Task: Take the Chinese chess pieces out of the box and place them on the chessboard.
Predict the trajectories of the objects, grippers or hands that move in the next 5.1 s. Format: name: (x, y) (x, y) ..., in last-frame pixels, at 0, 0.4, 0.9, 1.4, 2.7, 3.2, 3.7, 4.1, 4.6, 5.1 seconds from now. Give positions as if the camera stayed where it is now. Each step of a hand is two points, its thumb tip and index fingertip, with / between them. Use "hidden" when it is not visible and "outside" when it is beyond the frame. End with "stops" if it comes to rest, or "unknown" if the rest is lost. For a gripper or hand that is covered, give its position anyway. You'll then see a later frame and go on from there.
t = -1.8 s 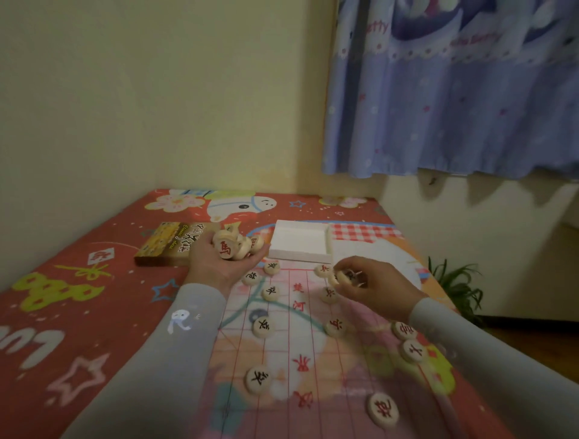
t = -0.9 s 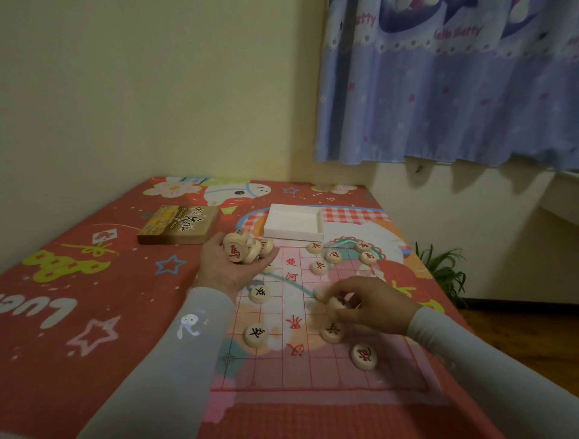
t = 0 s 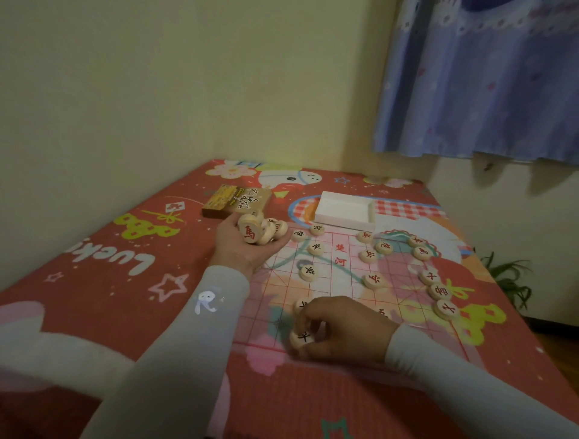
handful of wooden chess pieces: (261, 229) (268, 236) (307, 248) (310, 240) (370, 257) (404, 279) (406, 286) (379, 264) (268, 243) (243, 252)
red horse chess piece: (250, 231) (256, 238) (309, 242) (366, 219) (479, 350) (470, 355) stops
black cannon chess piece: hidden hidden hidden (299, 241) (357, 255) (389, 275) (410, 282) (422, 246) (313, 275) (277, 320)
red chariot chess piece: hidden hidden hidden hidden hidden hidden hidden (370, 256) (254, 238) (228, 249)
red soldier chess piece: hidden hidden hidden hidden hidden hidden hidden (380, 275) (267, 253) (242, 262)
left hand: (255, 214)/(267, 212) (262, 220)/(273, 218) (309, 225)/(333, 230) (304, 222)/(323, 225) (365, 236)/(380, 237) (398, 254)/(415, 263) (412, 258)/(436, 271) (373, 242)/(395, 250) (260, 222)/(277, 226) (232, 231)/(244, 241)
right hand: (300, 351)/(299, 332) (301, 333)/(303, 325) (307, 248)/(313, 238) (371, 216)/(363, 207) (470, 352)/(476, 349) (470, 323)/(474, 321) (408, 282)/(415, 275) (424, 244)/(418, 234) (306, 283)/(301, 265) (268, 330)/(272, 314)

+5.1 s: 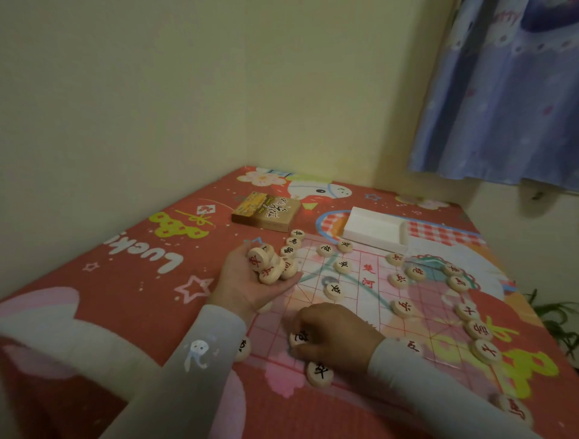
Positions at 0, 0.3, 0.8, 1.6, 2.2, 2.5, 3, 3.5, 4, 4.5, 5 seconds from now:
handful of wooden chess pieces: (271, 263) (286, 267) (324, 280) (341, 274) (380, 282) (406, 295) (423, 312) (427, 316) (415, 305) (390, 281) (383, 285)
red chariot chess piece: (257, 259) (272, 261) (323, 262) (395, 258) (524, 326) (562, 422) outside stops
red soldier chess piece: (269, 273) (284, 277) (305, 280) (337, 284) (371, 289) (395, 302) (412, 318) (416, 323) (416, 323) (465, 303) (427, 386)
black horse chess piece: hidden hidden hidden (336, 262) (376, 269) (402, 282) (419, 296) (424, 300) (418, 300) (384, 271) (378, 275)
left hand: (262, 241)/(273, 252) (279, 244)/(297, 253) (320, 252)/(336, 261) (333, 249)/(353, 256) (366, 255)/(387, 266) (395, 268)/(416, 278) (416, 280)/(439, 292) (418, 283)/(446, 297) (411, 282)/(442, 303) (371, 258)/(383, 274) (367, 262)/(363, 279)
right hand: (289, 348)/(294, 331) (316, 304)/(315, 303) (315, 258)/(319, 259) (386, 260)/(389, 250) (500, 329)/(519, 315) (539, 428)/(552, 413) outside (471, 339)/(471, 333) (420, 337)/(415, 313) (464, 309)/(467, 301) (431, 399)/(431, 386)

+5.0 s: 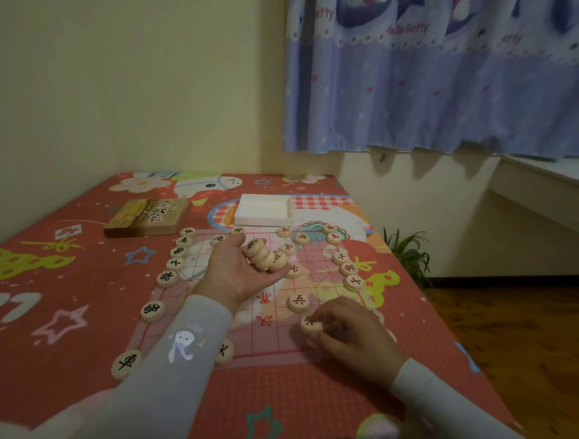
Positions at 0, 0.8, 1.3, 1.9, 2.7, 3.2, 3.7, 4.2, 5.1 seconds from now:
handful of wooden chess pieces: (264, 255) (279, 267) (290, 268) (262, 250) (73, 296) (140, 285) (210, 269) (146, 256) (140, 273)
red soldier chess piece: (311, 325) (303, 344) stops
black horse chess piece: (254, 247) (270, 257) (288, 256) (317, 249) (137, 330) (142, 330) stops
black advisor chess piece: hidden hidden hidden (256, 246) (65, 293) (138, 276) (218, 255) (225, 261) (156, 292)
red elephant chess piece: hidden hidden hidden hidden (74, 296) (141, 286) (207, 267) (143, 253) (140, 268)
red elephant chess piece: hidden hidden hidden hidden (85, 299) (144, 295) (209, 275) (149, 260) (139, 280)
left hand: (247, 239)/(244, 254) (269, 248)/(284, 252) (282, 246)/(304, 253) (260, 240)/(270, 236) (71, 288)/(41, 298) (146, 266)/(137, 277) (212, 244)/(216, 254) (150, 245)/(144, 243) (145, 270)/(143, 258)
right hand: (311, 332)/(311, 323) (308, 304)/(308, 299) (285, 259)/(288, 241) (309, 251)/(314, 241) (130, 338)/(140, 328) (159, 273)/(162, 269) (212, 257)/(210, 247) (217, 268)/(221, 253) (151, 289)/(163, 292)

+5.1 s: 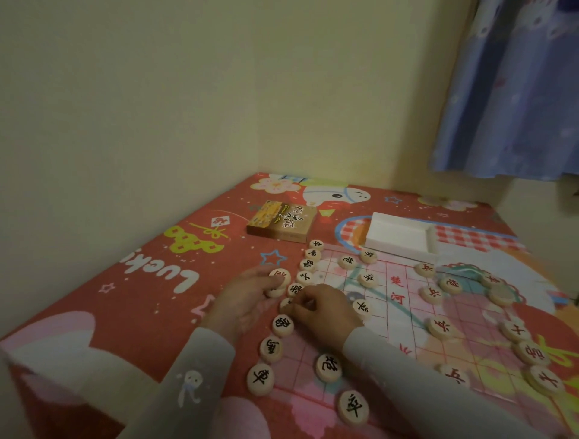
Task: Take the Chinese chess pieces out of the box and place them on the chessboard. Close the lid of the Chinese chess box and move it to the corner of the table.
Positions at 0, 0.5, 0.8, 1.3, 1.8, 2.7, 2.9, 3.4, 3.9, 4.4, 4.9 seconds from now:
handful of wooden chess pieces: (278, 282) (337, 295) (393, 297) (446, 304) (454, 307) hidden hidden hidden hidden hidden hidden
red elephant chess piece: (279, 278) (351, 289) (458, 299) (552, 323) (528, 315) (531, 317) (531, 317) (531, 317) hidden hidden hidden
red elephant chess piece: (276, 290) (336, 297) (393, 297) (446, 304) (454, 307) (526, 350) (550, 366) (570, 413) hidden hidden hidden
brown and yellow chess box lid: (282, 220) (282, 220) (282, 220) (282, 220) (282, 220) (282, 220) (282, 220) (282, 220) (282, 220) (286, 218) (325, 197)
left hand: (284, 282)/(282, 268) (348, 287)/(353, 282) (391, 297)/(402, 287) (447, 302)/(447, 285) (454, 305)/(458, 296) (525, 358)/(527, 334) (543, 360)/(544, 347) (477, 314)/(482, 313) (332, 221)/(326, 218) (270, 216)/(259, 214) (315, 203)/(302, 192)
right hand: (286, 303)/(295, 309) (346, 295)/(346, 273) (451, 312)/(451, 289) (541, 327)/(552, 321) (523, 313)/(530, 310) (521, 359)/(520, 338) (542, 377)/(545, 358) (566, 403)/(571, 408) (410, 260)/(411, 261) (305, 226)/(310, 226) (349, 198)/(348, 202)

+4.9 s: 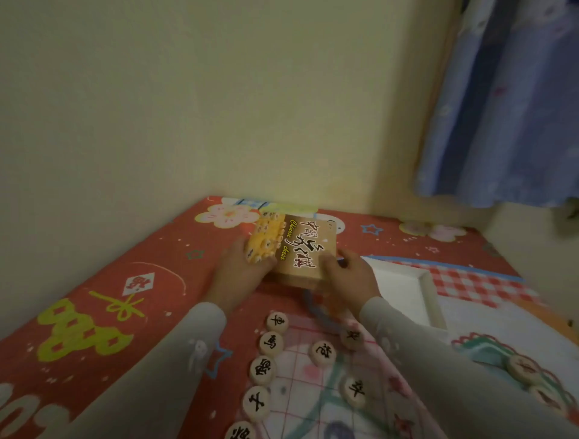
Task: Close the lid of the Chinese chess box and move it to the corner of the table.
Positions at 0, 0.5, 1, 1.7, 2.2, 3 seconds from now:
brown and yellow chess box lid: (291, 245) (397, 278) (399, 283) (364, 262) (162, 305) (129, 322)
white chess box base: (404, 292) (404, 292) (397, 323) hidden hidden hidden
left hand: (276, 259)/(258, 240) (375, 282)/(376, 280) (376, 281)/(375, 287) (326, 267)/(338, 252) (102, 325)/(116, 315) (104, 328)/(110, 310)
right hand: (325, 251)/(322, 254) (436, 277)/(430, 285) (443, 294)/(439, 310) (407, 281)/(401, 295) (191, 329)/(192, 315) (163, 348)/(176, 325)

